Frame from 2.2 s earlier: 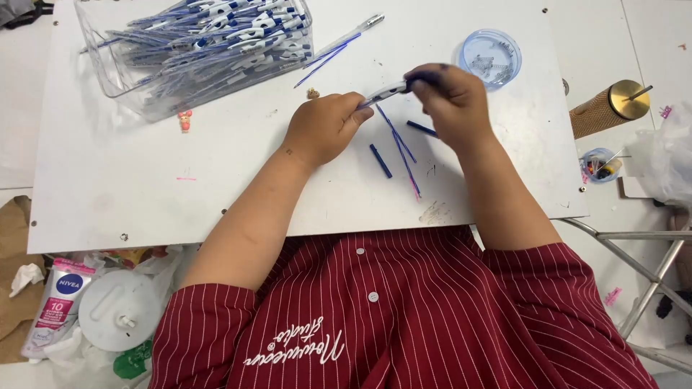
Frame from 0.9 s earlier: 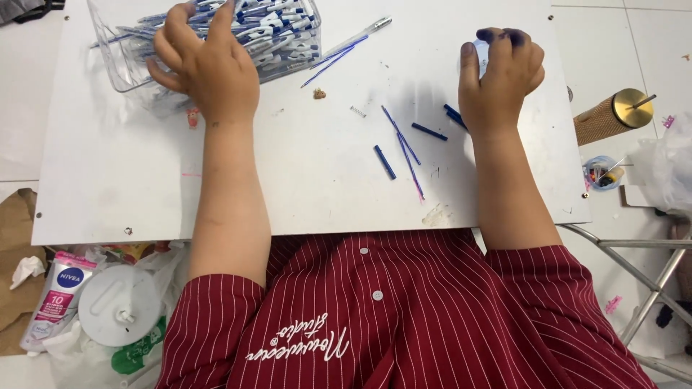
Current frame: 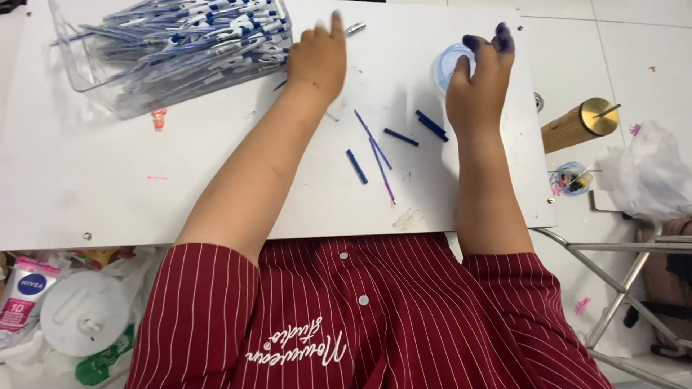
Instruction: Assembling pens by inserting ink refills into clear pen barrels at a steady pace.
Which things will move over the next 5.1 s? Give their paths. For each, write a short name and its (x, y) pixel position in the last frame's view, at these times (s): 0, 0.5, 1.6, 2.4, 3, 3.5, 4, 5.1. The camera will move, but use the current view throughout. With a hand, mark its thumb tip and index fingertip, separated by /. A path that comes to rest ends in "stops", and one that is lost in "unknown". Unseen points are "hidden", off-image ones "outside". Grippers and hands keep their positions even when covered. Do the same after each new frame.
clear pen barrel with white clip: (350, 32) (354, 67) (333, 74) (333, 80) (332, 81) (336, 88) (327, 71) (326, 91)
small metal spring: (332, 117) (332, 117) (332, 117) (341, 117) (373, 79) (371, 84) hidden hidden
blue ink refill: (311, 55) (311, 55) (311, 55) (311, 55) (311, 55) (311, 55) (311, 55) (344, 105)
left hand: (323, 66)/(336, 11) (313, 74)/(327, 80) (323, 84)/(326, 79) (324, 90)/(327, 89) (321, 89)/(329, 87) (325, 96)/(334, 89) (317, 82)/(314, 86) (319, 96)/(310, 97)
right hand: (467, 57)/(463, 40) (448, 65)/(438, 56) (341, 117)/(345, 109) (352, 120)/(340, 111) (384, 81)/(384, 79) (380, 85)/(382, 82) (387, 77)/(382, 56) (361, 109)/(361, 93)

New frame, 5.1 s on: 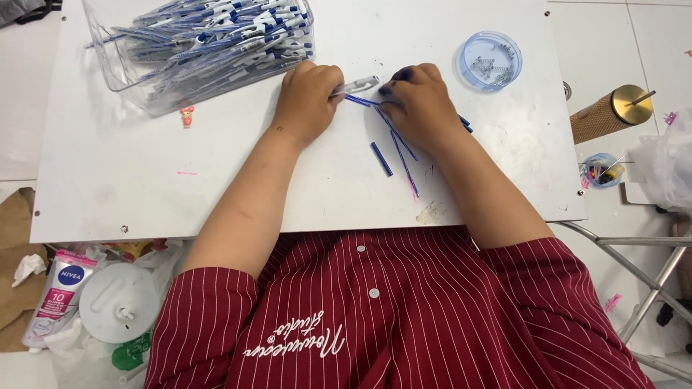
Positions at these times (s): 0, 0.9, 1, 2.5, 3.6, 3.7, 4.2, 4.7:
clear pen barrel with white clip: (348, 89) (330, 73) (330, 75) (351, 78) (361, 88) (360, 87) (364, 88) (373, 103)
blue ink refill: (365, 102) (386, 67) (391, 67) hidden hidden hidden hidden hidden
dark blue pen plunger: (416, 124) (416, 124) (416, 124) (412, 111) (415, 68) (415, 68) (411, 71) hidden
left hand: (339, 94)/(331, 95) (324, 80)/(316, 89) (324, 82)/(316, 90) (358, 91)/(341, 90) (358, 95)/(354, 94) (357, 96)/(354, 94) (360, 97)/(357, 98) (368, 110)/(363, 105)
right hand: (383, 106)/(383, 89) (430, 67)/(413, 60) (437, 58)/(420, 56) (414, 119)/(422, 117) (431, 70)/(440, 64) (430, 70)/(438, 64) (432, 70)/(440, 63) (398, 82)/(396, 105)

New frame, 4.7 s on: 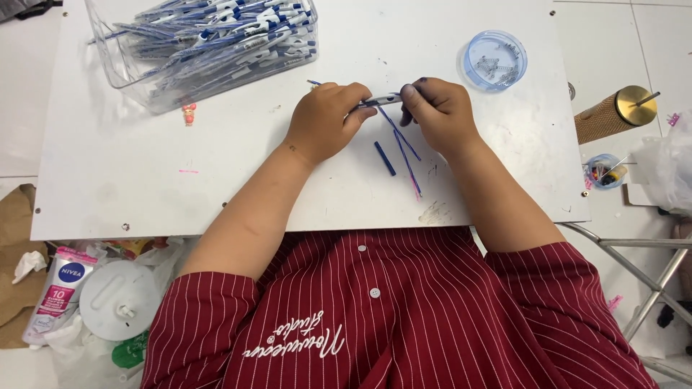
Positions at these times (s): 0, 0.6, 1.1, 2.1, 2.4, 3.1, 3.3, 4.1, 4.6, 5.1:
blue ink refill: (355, 96) (355, 96) (355, 96) (355, 96) (391, 119) hidden hidden hidden hidden hidden
bunch of blue ink refills: hidden hidden hidden (382, 96) (377, 92) (365, 83) (357, 66) (368, 72) (378, 74) (378, 74)
dark blue pen plunger: (385, 158) (385, 158) (385, 158) (357, 101) (350, 93) (333, 76) (332, 76) (341, 76) (355, 109) (359, 99)
pair of dark blue pen plungers: hidden hidden hidden (465, 117) (465, 117) (465, 117) (465, 117) (460, 115) (457, 114) (434, 57)
left hand: (371, 109)/(366, 104) (235, 33)/(240, 8) (367, 114)/(364, 88) (353, 105)/(349, 104) (366, 121)/(377, 121) (329, 75)/(332, 79) (329, 76)/(332, 78) (356, 85)/(347, 75) (366, 113)/(353, 117) (360, 105)/(352, 103)
right hand: (402, 81)/(399, 105) (449, 59)/(450, 55) (402, 129)/(414, 122) (398, 103)/(404, 103) (387, 109)/(376, 106) (384, 80)/(379, 75) (381, 64)/(371, 59) (383, 66)/(387, 44) (460, 121)/(471, 108) (443, 62)/(444, 58)

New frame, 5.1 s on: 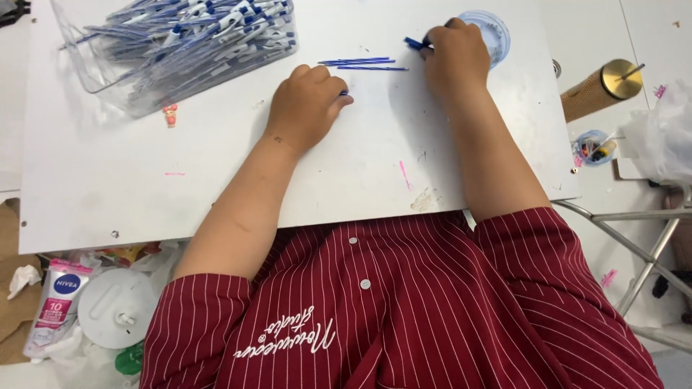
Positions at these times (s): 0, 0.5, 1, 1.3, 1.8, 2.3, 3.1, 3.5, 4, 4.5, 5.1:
dark blue pen plunger: (344, 93) (350, 93) (351, 88) (419, 42) (440, 53) hidden hidden hidden hidden hidden hidden
pair of dark blue pen plungers: (417, 45) (436, 62) (438, 76) stops
clear pen with white clip: hidden hidden hidden hidden hidden hidden outside (347, 27) (350, 47) (358, 75) (355, 76)
left hand: (346, 99)/(338, 97) (336, 100)/(347, 91) (336, 89)/(356, 63) (301, 57)/(297, 42) (240, 34)/(240, 27) (198, 5)/outside (180, 1)/(188, 5) (291, 36)/(300, 25) (299, 52)/(308, 49) (343, 85)/(343, 82) (345, 79)/(344, 72)
right hand: (427, 50)/(429, 45) (449, 76)/(452, 82) (362, 92)/(360, 81) (433, 56)/(441, 61) (445, 74)/(450, 75) (436, 51)/(456, 67) (435, 40)/(443, 57) (404, 45)/(401, 28) (409, 45)/(406, 48) (386, 58)/(383, 66) (375, 71)/(375, 78)

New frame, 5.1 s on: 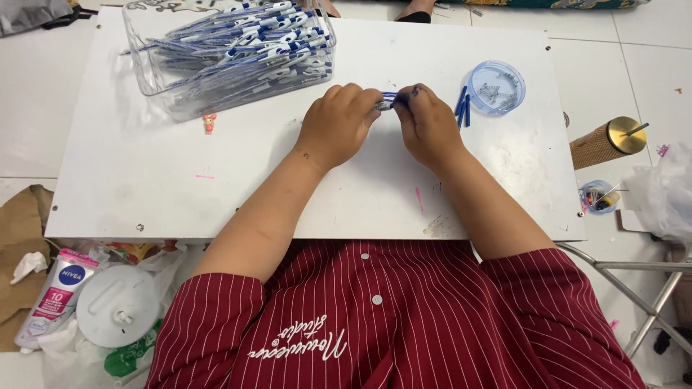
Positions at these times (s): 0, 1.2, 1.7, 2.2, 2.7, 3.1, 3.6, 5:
clear pen with white clip: (383, 105) (361, 96) (370, 102) (377, 104) (376, 103) (376, 104) (355, 89) (359, 98)
dark blue pen plunger: hidden (453, 87) (453, 94) (452, 103) stops
left hand: (374, 106)/(374, 100) (344, 108)/(379, 96) (361, 111)/(387, 98) (369, 111)/(383, 112) (364, 106)/(386, 114) (365, 104)/(382, 116) (346, 100)/(371, 92) (395, 119)/(401, 122)
right hand: (401, 102)/(400, 108) (469, 84)/(481, 102) (422, 111)/(431, 105) (397, 117)/(393, 112) (387, 120)/(385, 114) (385, 122)/(381, 117) (421, 88)/(417, 85) (413, 81)/(395, 116)

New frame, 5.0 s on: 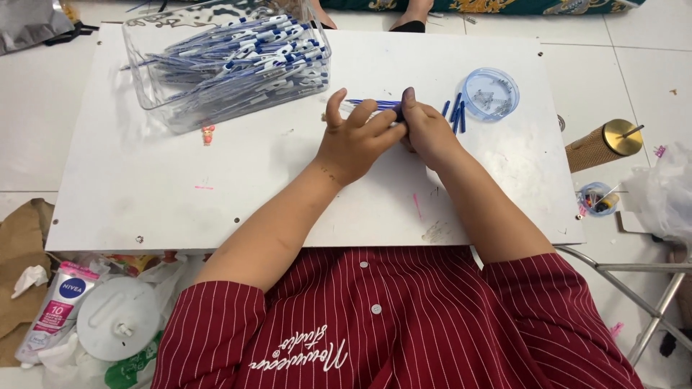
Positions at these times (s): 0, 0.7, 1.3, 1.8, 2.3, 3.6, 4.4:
clear pen with white clip: (353, 109) hidden hidden (386, 91) (378, 93) stops
clear pen with white clip: hidden hidden hidden hidden (269, 68) (378, 111) (358, 102)
dark blue pen plunger: hidden hidden hidden hidden hidden (392, 109) (437, 80)
left hand: (390, 127)/(396, 130) (378, 120)/(393, 111) (380, 123)/(395, 120) (389, 88)/(391, 68) (268, 66)/(267, 73) (371, 109)/(376, 100) (345, 114)/(378, 96)
right hand: (406, 90)/(390, 125) (414, 101)/(411, 98) (491, 73)/(492, 77) (486, 83)/(490, 85) (492, 76)/(491, 75) (397, 111)/(393, 108) (465, 79)/(457, 87)

